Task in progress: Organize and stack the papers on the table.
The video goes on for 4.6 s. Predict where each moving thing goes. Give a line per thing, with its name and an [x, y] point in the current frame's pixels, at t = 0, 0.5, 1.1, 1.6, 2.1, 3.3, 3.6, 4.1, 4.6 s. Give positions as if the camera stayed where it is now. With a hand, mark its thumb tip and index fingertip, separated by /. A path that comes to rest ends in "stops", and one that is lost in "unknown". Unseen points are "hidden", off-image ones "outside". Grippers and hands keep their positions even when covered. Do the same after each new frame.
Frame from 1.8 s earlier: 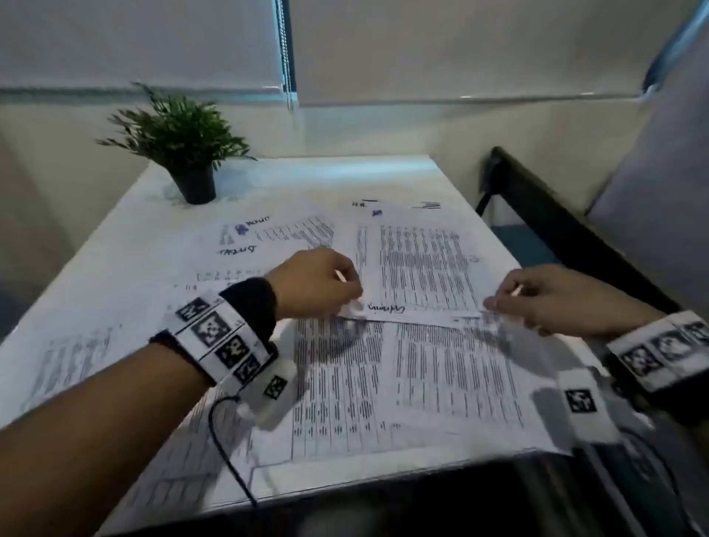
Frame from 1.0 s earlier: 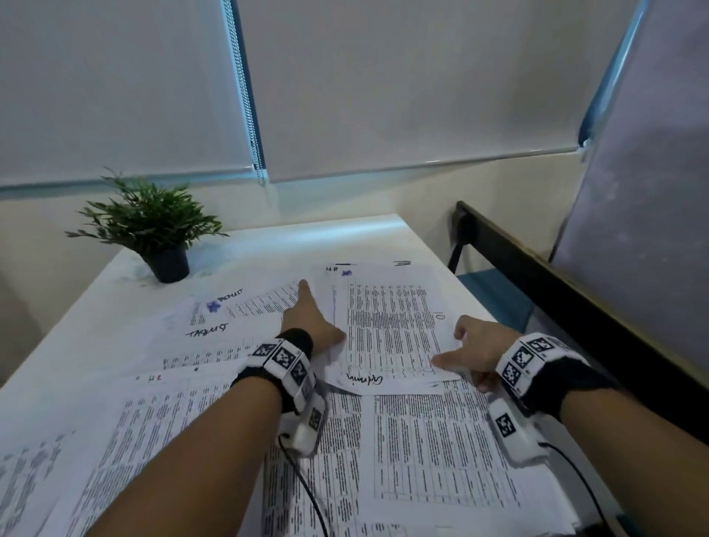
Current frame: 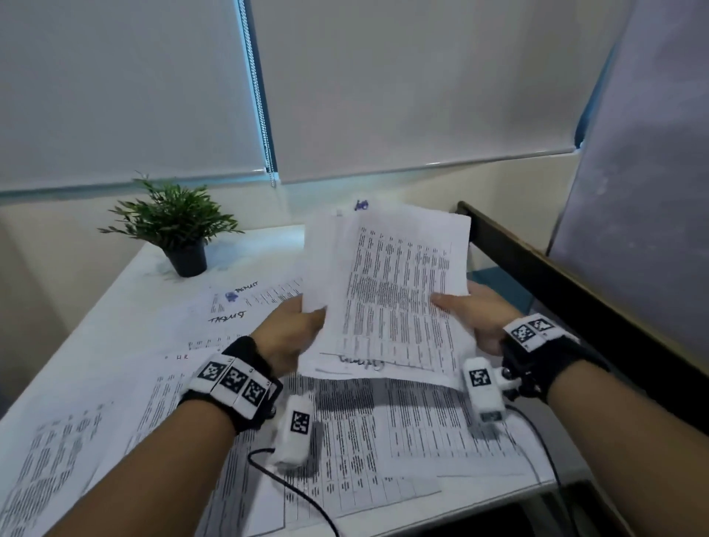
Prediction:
printed papers marked Admin: [388, 297] [475, 379] [441, 383] [441, 383] [441, 383] hidden hidden hidden hidden
printed papers with tables: [155, 410] [155, 410] [172, 463] [179, 434] [156, 460] [460, 385] [452, 370] stops
printed papers marked TASKLIST: [338, 437] [338, 437] [338, 437] [338, 437] [338, 437] [338, 437] [320, 426] [252, 424] [228, 412]
left hand: [342, 309]/[351, 311] [246, 345]/[240, 357] [141, 424]/[106, 434] [102, 416]/[63, 411] [141, 426]/[100, 378] [383, 362]/[366, 329] [283, 371]/[236, 343] [244, 378]/[204, 357] [206, 404]/[152, 332]
right hand: [431, 303]/[429, 295] [503, 341]/[525, 331] [219, 429]/[253, 387] [265, 380]/[274, 371] [206, 421]/[218, 398] [503, 353]/[526, 333] [345, 366]/[360, 340] [252, 423]/[273, 389] [232, 361]/[247, 338]

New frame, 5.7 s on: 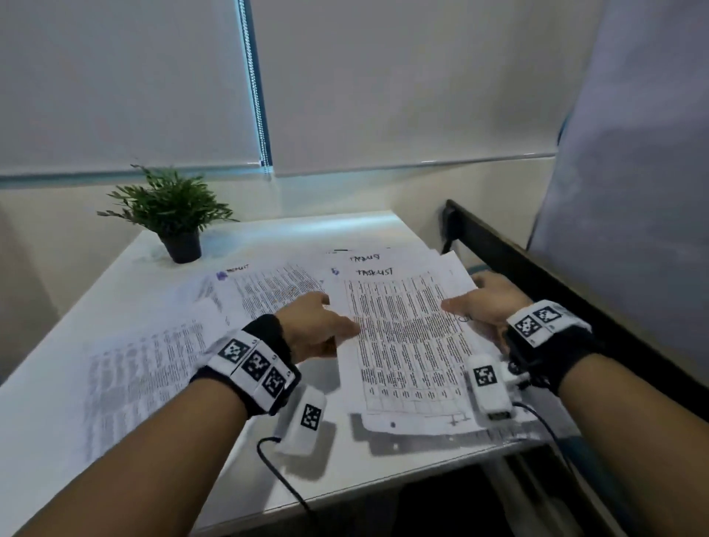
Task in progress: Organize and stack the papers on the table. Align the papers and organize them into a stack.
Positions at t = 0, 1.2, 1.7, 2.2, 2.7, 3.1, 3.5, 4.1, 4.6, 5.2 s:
printed papers marked TASKLIST: [404, 338] [423, 334] [423, 334] [423, 334] [423, 334] hidden hidden hidden hidden hidden
printed papers marked admin: [144, 382] [178, 385] [155, 385] [111, 281] [191, 252] [409, 321] [420, 360] [437, 337] stops
task list papers with blue scribble: [266, 288] [266, 288] [266, 288] [266, 288] [266, 288] [266, 288] [266, 288] [242, 318] [235, 337] [191, 323]
left hand: [358, 330]/[340, 307] [173, 370]/[119, 330] [99, 370]/[70, 309] [51, 245]/[62, 231] [124, 231]/[139, 206] [369, 334]/[358, 303] [335, 324]/[324, 314] [212, 305]/[185, 312] [212, 319]/[166, 304] [140, 291]/[140, 282]
right hand: [444, 305]/[457, 298] [217, 336]/[246, 322] [216, 341]/[239, 330] [190, 278]/[226, 275] [263, 232]/[248, 237] [449, 309]/[449, 306] [426, 305]/[452, 280] [254, 342]/[287, 329] [245, 356]/[263, 324] [244, 304]/[269, 280]

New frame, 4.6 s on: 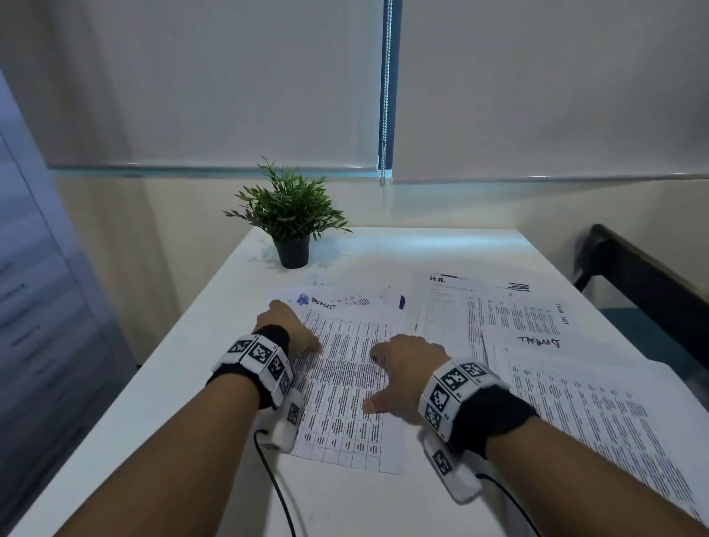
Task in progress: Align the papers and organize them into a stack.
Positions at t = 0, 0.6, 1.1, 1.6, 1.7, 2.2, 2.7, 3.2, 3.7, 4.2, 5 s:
task list papers with blue scribble: [346, 376] [306, 358] [387, 305] [601, 484] [606, 506] [566, 495] [566, 495] [506, 468] [544, 473] stops
printed papers marked H.R.: [498, 310] [498, 310] [498, 310] [498, 310] [498, 310] [498, 310] [498, 310] [498, 310] [498, 310] [486, 320] [455, 326]
faintly printed paper sheet: hidden hidden hidden [340, 349] [340, 349] [332, 318] [329, 313] [340, 331] [340, 331] [312, 315] [376, 320]
left hand: [320, 344]/[275, 317] [259, 313]/[260, 301] [307, 267]/[311, 229] [532, 421]/[483, 370] [515, 417]/[476, 373] [359, 334]/[336, 332] [400, 352]/[347, 329] [476, 424]/[465, 364] [458, 348]/[438, 326] [347, 322]/[290, 303] [394, 330]/[334, 303]
right hand: [358, 406]/[374, 362] [371, 352]/[394, 318] [454, 308]/[446, 292] [649, 442]/[650, 412] [676, 479]/[704, 482] [556, 337]/[604, 354] [619, 475]/[581, 411] [627, 431]/[674, 422] [631, 379]/[668, 383] [514, 303]/[556, 319] [496, 319]/[502, 299]

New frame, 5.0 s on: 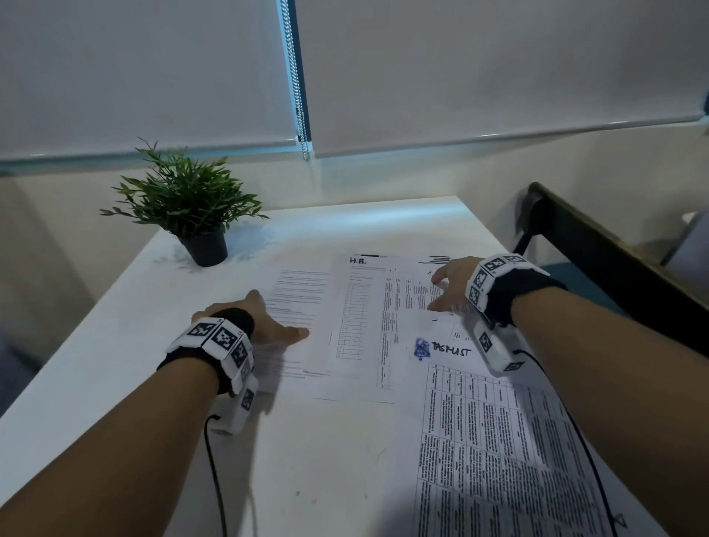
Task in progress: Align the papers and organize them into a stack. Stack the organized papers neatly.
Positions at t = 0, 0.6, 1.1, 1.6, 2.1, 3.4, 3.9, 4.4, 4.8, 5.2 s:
printed papers marked H.R.: [382, 316] [377, 322] [378, 311] [343, 239] outside hidden hidden hidden hidden hidden
thick paper stack marked TASK LIST: hidden hidden hidden hidden hidden [484, 487] [485, 499] [438, 347] [377, 341] [355, 344]
left hand: [314, 330]/[256, 303] [357, 322]/[300, 290] [335, 323]/[307, 264] [284, 232]/[301, 208] [405, 425]/[406, 433] [430, 424]/[372, 376] [433, 414]/[387, 345] [372, 317]/[351, 248] [306, 306]/[235, 231] [266, 285]/[234, 231]
right hand: [426, 301]/[435, 277] [413, 297]/[410, 280] [430, 267]/[423, 250] [485, 267]/[505, 234] [572, 408]/[573, 393] [512, 445]/[542, 423] [522, 449]/[552, 431] [491, 322]/[496, 293] [445, 310]/[455, 291] [429, 302]/[433, 264]

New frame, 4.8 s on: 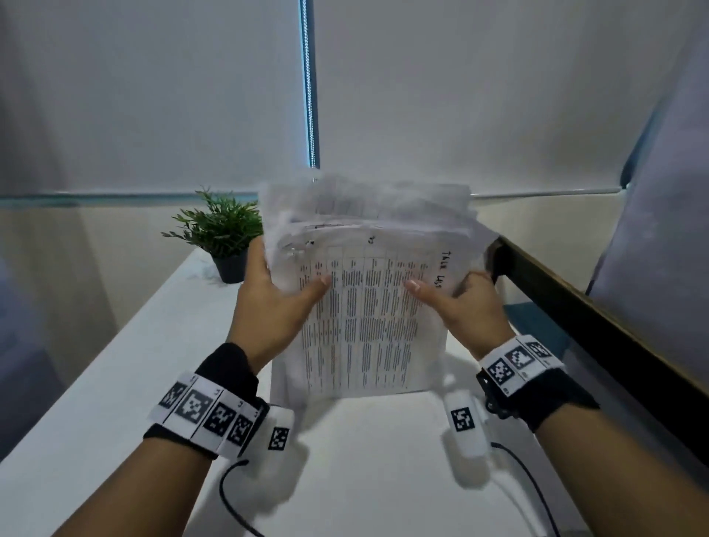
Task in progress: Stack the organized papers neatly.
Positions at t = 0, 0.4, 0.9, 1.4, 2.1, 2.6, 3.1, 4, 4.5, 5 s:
thick paper stack marked TASK LIST: [368, 299] [355, 301] [364, 290] [363, 298] [368, 286] [346, 312] [366, 353] [371, 337] [372, 342] [372, 335]
left hand: [331, 272]/[294, 233] [311, 259]/[290, 235] [316, 271]/[307, 255] [322, 295]/[299, 269] [341, 259]/[282, 156] [275, 317]/[281, 294] [290, 333]/[283, 294] [292, 327]/[291, 297] [278, 269]/[285, 284] [291, 268]/[286, 282]
right hand: [408, 286]/[413, 274] [398, 277]/[402, 260] [394, 285]/[401, 269] [401, 296]/[404, 280] [394, 268]/[392, 256] [420, 325]/[451, 274] [427, 333]/[427, 305] [428, 320]/[432, 298] [468, 262]/[457, 286] [442, 267]/[440, 275]

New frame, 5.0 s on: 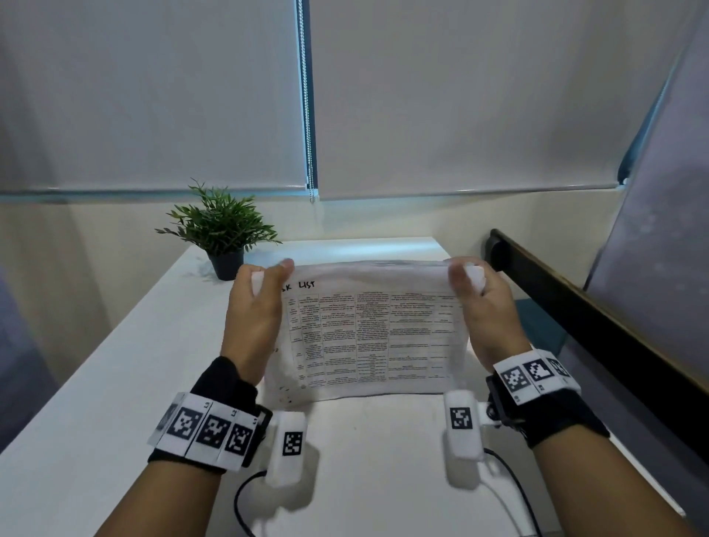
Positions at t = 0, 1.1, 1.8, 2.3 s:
thick paper stack marked TASK LIST: [371, 330] [358, 276] [335, 343] [328, 365]
left hand: [288, 262]/[283, 277] [301, 274]/[301, 246] [282, 352]/[270, 336] [276, 364]/[265, 337]
right hand: [442, 261]/[440, 269] [403, 273]/[405, 257] [391, 330]/[395, 302] [371, 347]/[383, 328]

